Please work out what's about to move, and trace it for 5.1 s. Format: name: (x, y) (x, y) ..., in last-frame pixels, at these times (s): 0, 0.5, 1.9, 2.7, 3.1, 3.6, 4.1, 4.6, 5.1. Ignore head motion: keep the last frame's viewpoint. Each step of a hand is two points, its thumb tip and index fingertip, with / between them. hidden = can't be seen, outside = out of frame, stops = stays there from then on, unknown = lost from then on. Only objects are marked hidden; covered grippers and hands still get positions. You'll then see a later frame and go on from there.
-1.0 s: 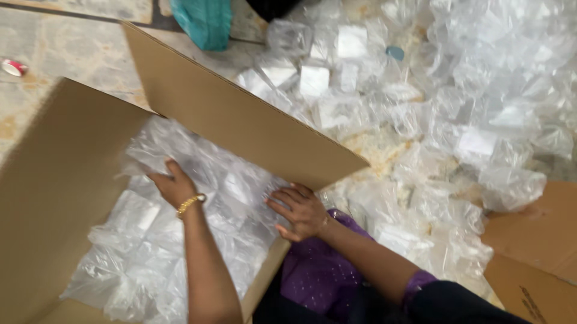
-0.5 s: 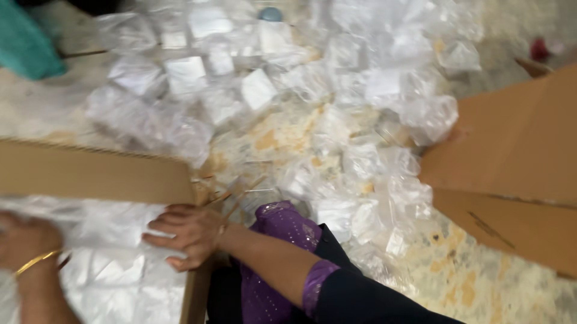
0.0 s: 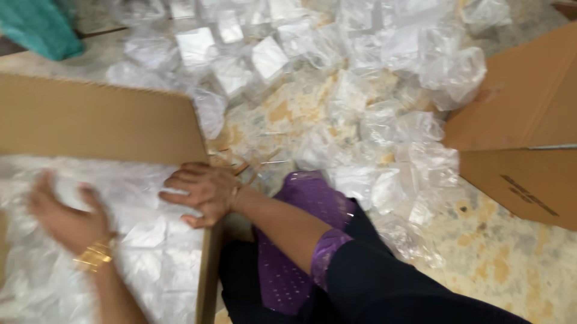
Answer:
clear square box in plastic bag: (352, 184) (352, 184) (305, 97) (302, 86) (302, 104) (305, 154) (238, 267) (253, 290) (234, 294)
left hand: (85, 181)/(48, 171) (311, 216)/(321, 192) (258, 195)/(261, 180) (186, 251)/(123, 249) (188, 234)/(162, 228) (216, 214)/(202, 197) (238, 233)/(213, 202) (245, 269)/(213, 217) (245, 265)/(211, 225)
right hand: (188, 216)/(163, 195) (384, 174)/(390, 143) (280, 134)/(269, 105) (295, 110)/(319, 68) (305, 108)/(319, 82) (328, 141)/(319, 120) (273, 252)/(244, 181) (283, 259)/(247, 199) (273, 243)/(247, 198)

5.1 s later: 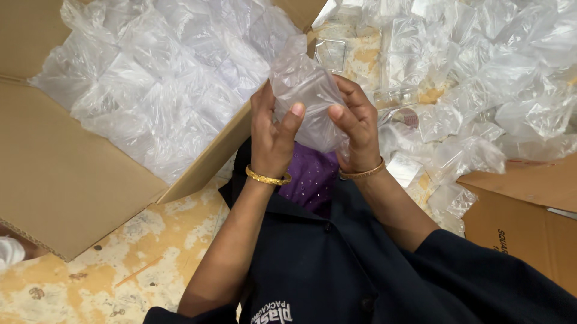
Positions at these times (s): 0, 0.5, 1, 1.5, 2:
left hand: (303, 108)/(288, 71) (307, 110)/(265, 65) (306, 116)/(282, 75) (309, 114)/(274, 70) (300, 114)/(269, 73)
right hand: (333, 110)/(327, 73) (317, 132)/(315, 72) (326, 123)/(313, 72) (326, 128)/(328, 62) (328, 120)/(317, 63)

